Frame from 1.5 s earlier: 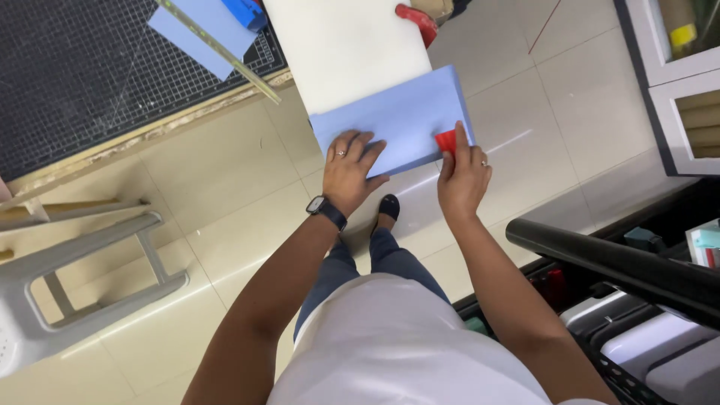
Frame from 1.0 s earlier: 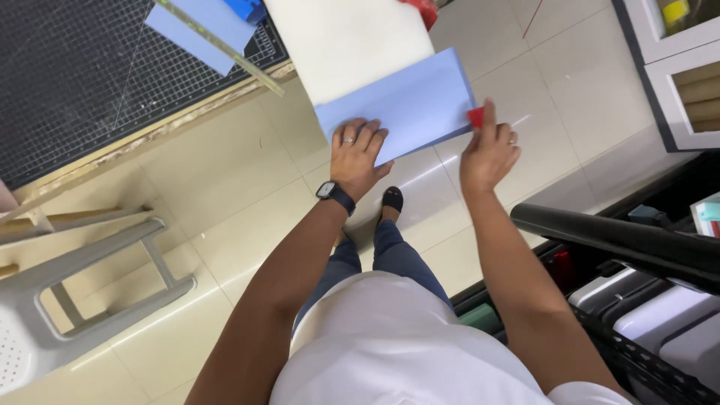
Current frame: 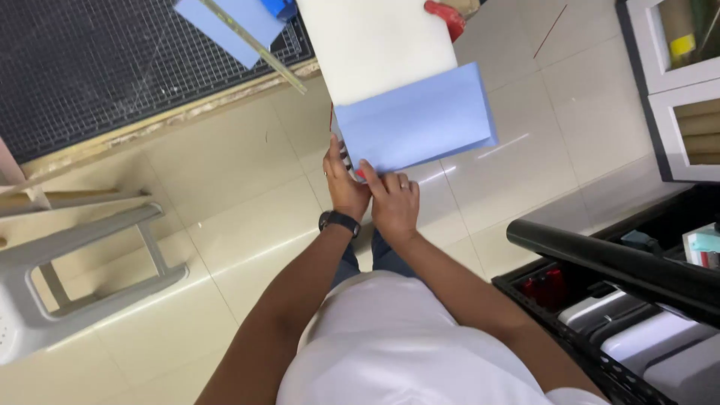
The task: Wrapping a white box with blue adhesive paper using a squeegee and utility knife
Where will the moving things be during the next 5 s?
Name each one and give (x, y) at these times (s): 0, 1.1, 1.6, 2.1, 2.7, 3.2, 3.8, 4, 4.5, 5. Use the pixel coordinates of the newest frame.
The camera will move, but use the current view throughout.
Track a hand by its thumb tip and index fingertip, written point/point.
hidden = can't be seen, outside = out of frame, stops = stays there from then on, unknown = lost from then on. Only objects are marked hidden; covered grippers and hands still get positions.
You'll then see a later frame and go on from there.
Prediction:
red squeegee: (361, 173) (498, 105) (411, 86) (399, 122) (363, 105) (358, 139) (359, 165) (345, 128) (362, 154) (361, 142)
left hand: (375, 168)/(331, 138) (391, 182)/(329, 130) (391, 178)/(330, 136) stops
right hand: (377, 188)/(362, 164) (500, 120)/(512, 86) (423, 88)/(409, 77) (418, 123)/(398, 120) (381, 108)/(365, 105) (373, 136)/(356, 136) (377, 165)/(360, 159) (361, 128)/(347, 123) (379, 157)/(365, 149) (375, 152)/(366, 141)

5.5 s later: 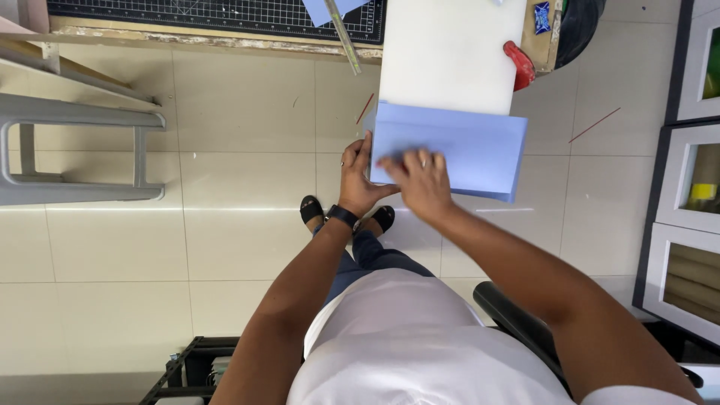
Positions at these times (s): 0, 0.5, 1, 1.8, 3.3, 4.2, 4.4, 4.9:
red squeegee: (380, 164) (374, 135) (383, 179) (454, 122) (390, 112) (474, 130) (402, 125) (475, 135)
left hand: (402, 185)/(368, 132) (401, 184)/(367, 132) (400, 184)/(367, 133) (407, 191)/(367, 126) (404, 188)/(366, 125) (385, 179)/(358, 120) (363, 173)/(368, 132) (350, 163)/(365, 136)
right hand: (396, 171)/(384, 162) (388, 141)/(379, 133) (396, 183)/(391, 178) (464, 128)/(460, 116) (403, 119)/(396, 106) (473, 144)/(492, 120) (406, 142)/(412, 112) (472, 147)/(497, 124)

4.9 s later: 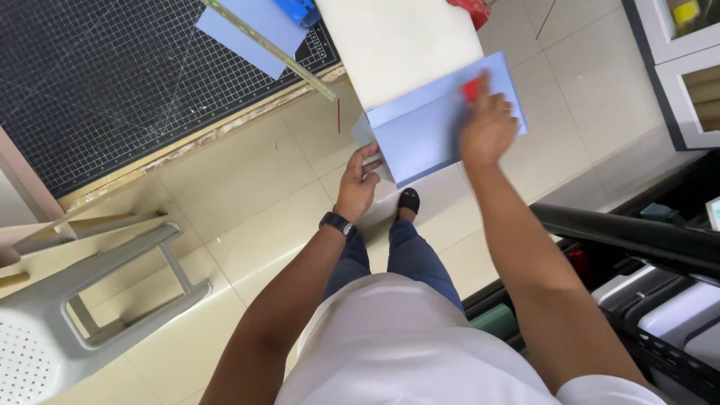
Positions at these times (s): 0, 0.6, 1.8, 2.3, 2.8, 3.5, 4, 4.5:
red squeegee: (471, 90) (380, 151) (400, 170) (465, 139) (452, 139) (413, 117) (396, 118) (476, 91)
left hand: (373, 176)/(374, 146) (372, 177)/(376, 143) (375, 166)/(376, 144) (372, 168)/(376, 146) (390, 151)/(371, 144) (380, 146)/(374, 146) (375, 149)/(373, 145) (372, 155)/(372, 147)
right hand: (474, 102)/(488, 70) (395, 168)/(385, 141) (410, 185)/(404, 159) (465, 153)/(477, 124) (465, 160)/(455, 134) (424, 136)/(417, 118) (409, 135)/(396, 105) (484, 115)/(492, 75)

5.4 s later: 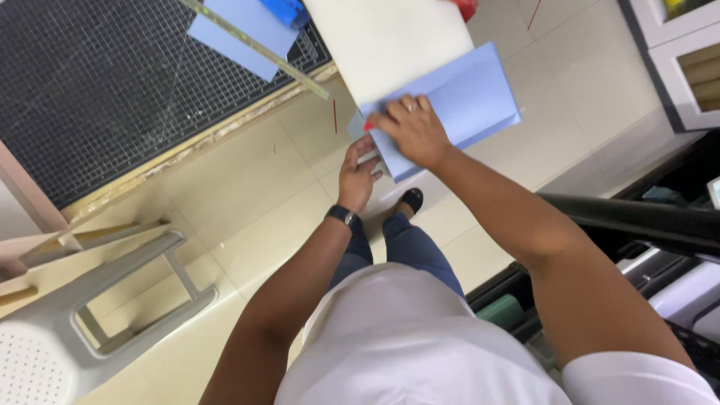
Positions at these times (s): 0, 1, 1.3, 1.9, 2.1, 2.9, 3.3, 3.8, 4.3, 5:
red squeegee: (369, 126) (397, 162) (392, 147) (382, 126) (400, 161) (412, 176) (380, 128) (395, 112) (488, 105) (393, 159)
right hand: (383, 125)/(370, 118) (407, 158)/(401, 153) (406, 146)/(397, 144) (396, 123)/(386, 122) (412, 159)/(404, 158) (421, 171)/(413, 170) (392, 136)/(378, 115) (408, 128)/(396, 99) (491, 120)/(491, 113) (406, 178)/(395, 152)

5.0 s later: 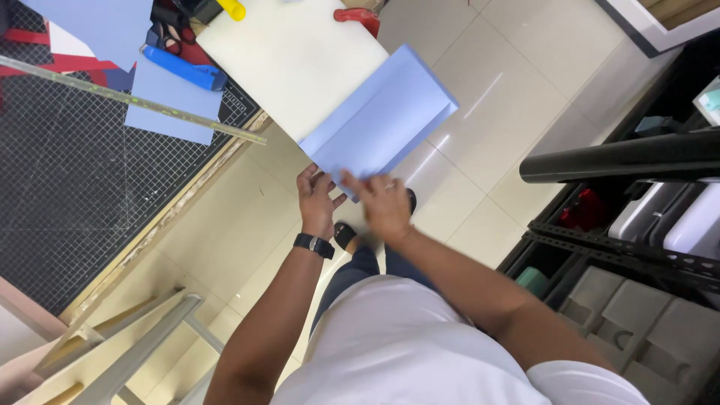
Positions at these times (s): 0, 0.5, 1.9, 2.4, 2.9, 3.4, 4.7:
red squeegee: (344, 182) (393, 133) (428, 107) (447, 96) (437, 105) (433, 99) (386, 78)
box covered in blue paper: (379, 121) (379, 123) (368, 131) (370, 136) (370, 141) (370, 141) (368, 128)
left hand: (326, 176)/(316, 167) (328, 176)/(316, 166) (378, 149)/(387, 127) (415, 80)/(419, 80) (403, 70)/(411, 76) (398, 72)/(410, 76) (390, 165)/(378, 129)
right hand: (364, 195)/(342, 175) (404, 141)/(400, 134) (426, 119)/(431, 102) (456, 100)/(445, 87) (452, 89)/(436, 98) (457, 83)/(434, 92) (394, 76)/(387, 72)

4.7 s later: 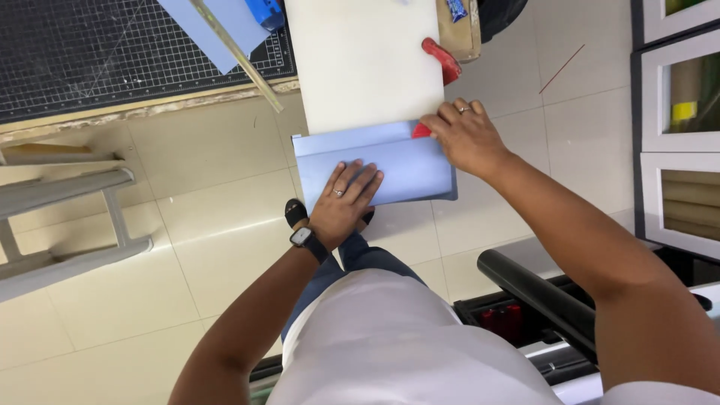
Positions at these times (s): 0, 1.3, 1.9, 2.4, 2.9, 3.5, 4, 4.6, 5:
red squeegee: (422, 130) (418, 131) (422, 129) (403, 110) (425, 130) (329, 131) (378, 148) (405, 142) (366, 150)
left hand: (373, 207)/(383, 174) (371, 208)/(380, 175) (370, 207)/(379, 175) (372, 208)/(379, 176) (375, 207)/(380, 175) (375, 212)/(376, 179) (323, 200)/(306, 162) (302, 195)/(306, 166) (302, 192)/(306, 165)
right hand: (430, 135)/(427, 126) (430, 135)/(419, 122) (437, 134)/(423, 121) (420, 119)/(406, 103) (437, 135)/(428, 121) (341, 138)/(320, 113) (384, 165)/(384, 150) (402, 166)/(406, 140) (374, 176)/(371, 145)

